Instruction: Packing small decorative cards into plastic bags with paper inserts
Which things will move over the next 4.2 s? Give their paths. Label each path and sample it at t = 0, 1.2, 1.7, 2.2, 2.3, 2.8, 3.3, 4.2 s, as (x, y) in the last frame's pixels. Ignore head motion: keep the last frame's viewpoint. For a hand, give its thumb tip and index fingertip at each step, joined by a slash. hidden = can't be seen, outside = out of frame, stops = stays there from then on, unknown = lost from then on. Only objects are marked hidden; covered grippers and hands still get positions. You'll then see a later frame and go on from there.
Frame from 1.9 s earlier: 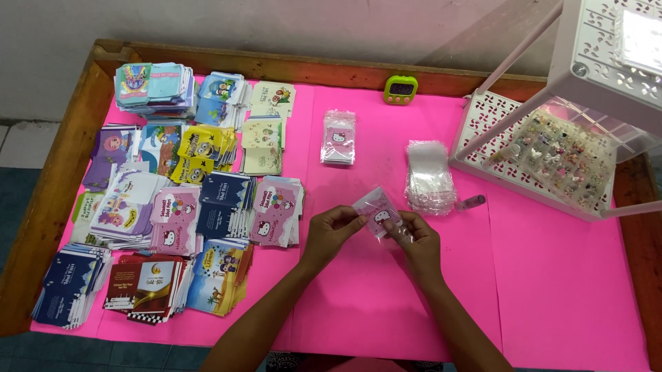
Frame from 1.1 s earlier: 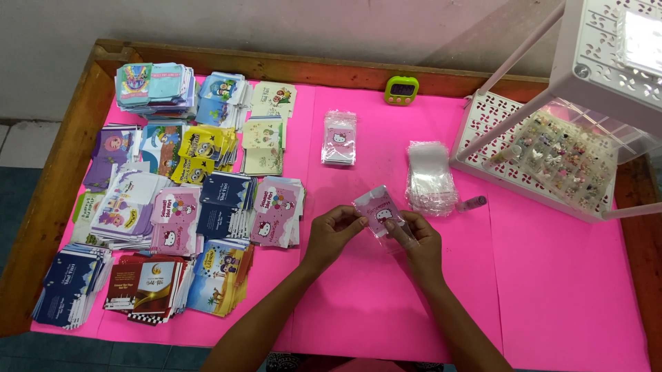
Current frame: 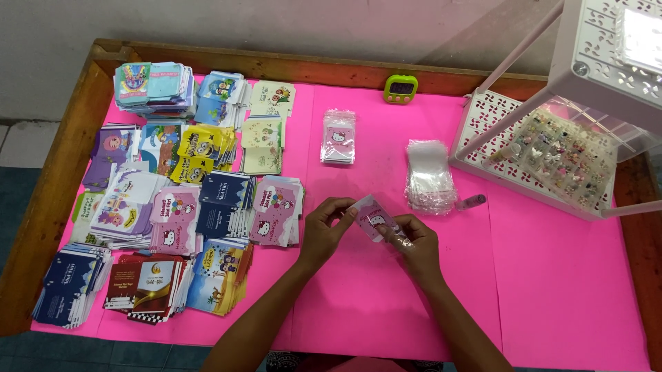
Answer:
pink Hello Kitty card in clear bag: (374, 219) (388, 212) (385, 211) (397, 232) (398, 233) (398, 236) (381, 205) (348, 145)
left hand: (356, 211)/(357, 203) (368, 228)/(369, 226) (364, 220)/(365, 217) (373, 234)/(375, 235) (375, 236)/(376, 237) (375, 239)/(377, 239) (365, 222)/(365, 219) (370, 238)/(362, 241)
right hand: (377, 230)/(383, 225) (396, 217)/(396, 222) (397, 215)/(392, 223) (379, 228)/(384, 223) (379, 226)/(386, 223) (416, 211)/(404, 220) (402, 208)/(398, 201) (361, 159)/(364, 154)

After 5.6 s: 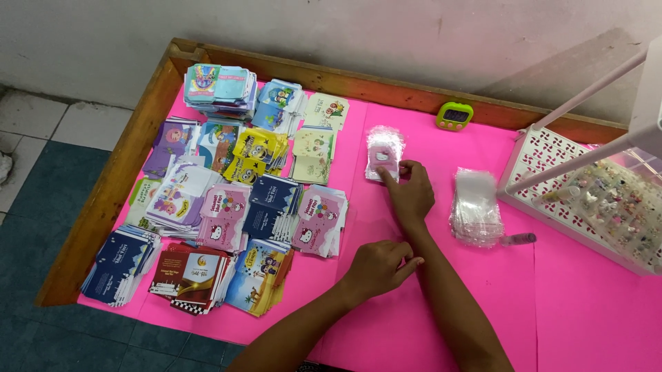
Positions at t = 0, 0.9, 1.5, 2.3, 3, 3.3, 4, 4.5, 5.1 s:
pink Hello Kitty card in clear bag: (384, 158) (427, 178) (427, 174) (434, 180) hidden hidden hidden hidden hidden
pink Selamat Idul Fitri card in clear bag: hidden hidden hidden (410, 164) (424, 171) (429, 172) (422, 171) (417, 179) (418, 183)
left hand: (417, 259)/(405, 261) (379, 174)/(371, 166) (370, 164)/(366, 160) (380, 170)/(373, 168) (377, 167)/(370, 166) (384, 171)/(374, 163) (403, 182)/(404, 173) (402, 187)/(404, 172) (400, 190)/(405, 180)
right hand: (378, 171)/(400, 169) (423, 187)/(427, 192) (422, 181)/(427, 185) (427, 186)/(461, 167) (423, 185)/(424, 184) (434, 184)/(433, 184) (436, 185)/(436, 173) (420, 187)/(419, 183) (420, 200)/(421, 186)

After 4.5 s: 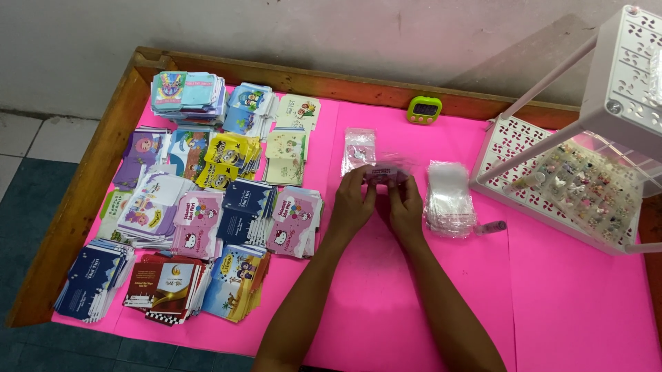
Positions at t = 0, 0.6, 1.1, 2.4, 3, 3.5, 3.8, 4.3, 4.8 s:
pink Selamat Idul Fitri card in clear bag: (386, 175) (388, 178) (384, 158) (360, 152) stops
left hand: (371, 183)/(372, 168) (371, 186)/(375, 176) (366, 177)/(364, 166) (358, 177)/(349, 156) (346, 179)/(337, 154) (318, 234)/(298, 215) (308, 227)/(298, 219) (311, 229)/(295, 216) (310, 227)/(303, 230)
right hand: (390, 182)/(388, 178) (390, 195)/(391, 180) (389, 176)/(398, 164) (377, 171)/(375, 163) (383, 185)/(394, 169) (384, 231)/(388, 217) stops

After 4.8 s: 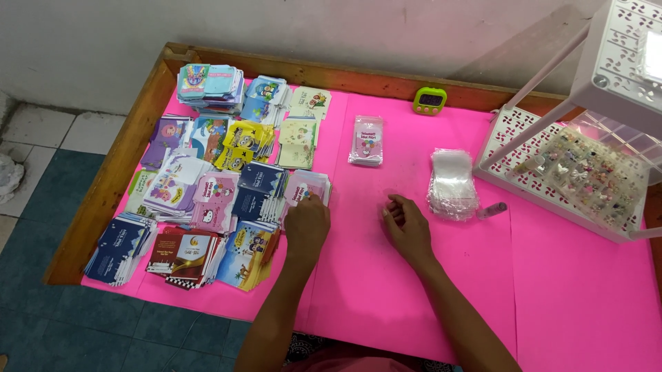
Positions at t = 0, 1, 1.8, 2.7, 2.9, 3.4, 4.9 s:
pink card with white back: (305, 194) (385, 233) (382, 231) (383, 234) (383, 231) (384, 230) (381, 202)
small purple glue tape pen: (493, 210) (493, 210) (412, 223) (408, 230) (410, 229) (408, 232) (422, 223)
left hand: (319, 205)/(314, 208) (391, 210)/(391, 194) (381, 216)/(382, 203) (383, 227)/(384, 213) (382, 223)/(379, 208) (383, 222)/(386, 202) (382, 226)/(386, 214)
right hand: (385, 212)/(391, 198) (479, 205)/(527, 207) (394, 227)/(406, 209) (387, 236)/(402, 219) (387, 236)/(407, 220) (387, 239)/(403, 227) (404, 215)/(419, 208)

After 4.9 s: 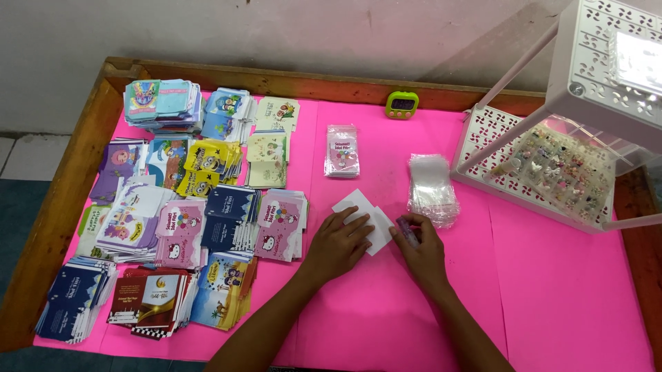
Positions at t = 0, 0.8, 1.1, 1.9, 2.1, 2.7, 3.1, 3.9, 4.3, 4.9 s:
small purple glue tape pen: (409, 234) (387, 253) (377, 259) (392, 232) (386, 221) (392, 245) (387, 253) (394, 239) (385, 219) (387, 222)
right hand: (390, 230)/(404, 219) (375, 248)/(384, 245) (366, 258)/(373, 253) (383, 229)/(390, 225) (377, 219)/(383, 216) (382, 242)/(389, 239) (373, 251)/(381, 246) (382, 238)/(391, 233) (376, 216)/(381, 213) (377, 218)/(383, 215)

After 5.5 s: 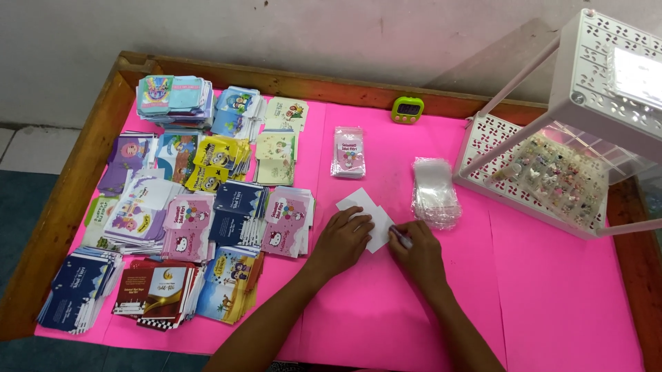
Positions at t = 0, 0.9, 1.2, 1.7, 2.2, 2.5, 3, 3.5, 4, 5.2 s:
small purple glue tape pen: (401, 237) (389, 254) (395, 226) (390, 221) (400, 236) (385, 257) (383, 258) (386, 213) (385, 211) (389, 252)
left hand: (369, 234)/(372, 226) (368, 234)/(371, 220) (367, 234)/(371, 230) (369, 235)/(372, 223) (370, 235)/(371, 208) (368, 237)/(369, 211) (370, 234)/(373, 210) (369, 235)/(372, 219) stops
right hand: (391, 235)/(397, 231) (375, 250)/(382, 246) (385, 223)/(391, 221) (380, 218)/(387, 216) (391, 233)/(398, 231) (374, 257)/(380, 253) (371, 257)/(377, 252) (378, 210)/(383, 209) (377, 208)/(382, 206) (380, 249)/(386, 246)

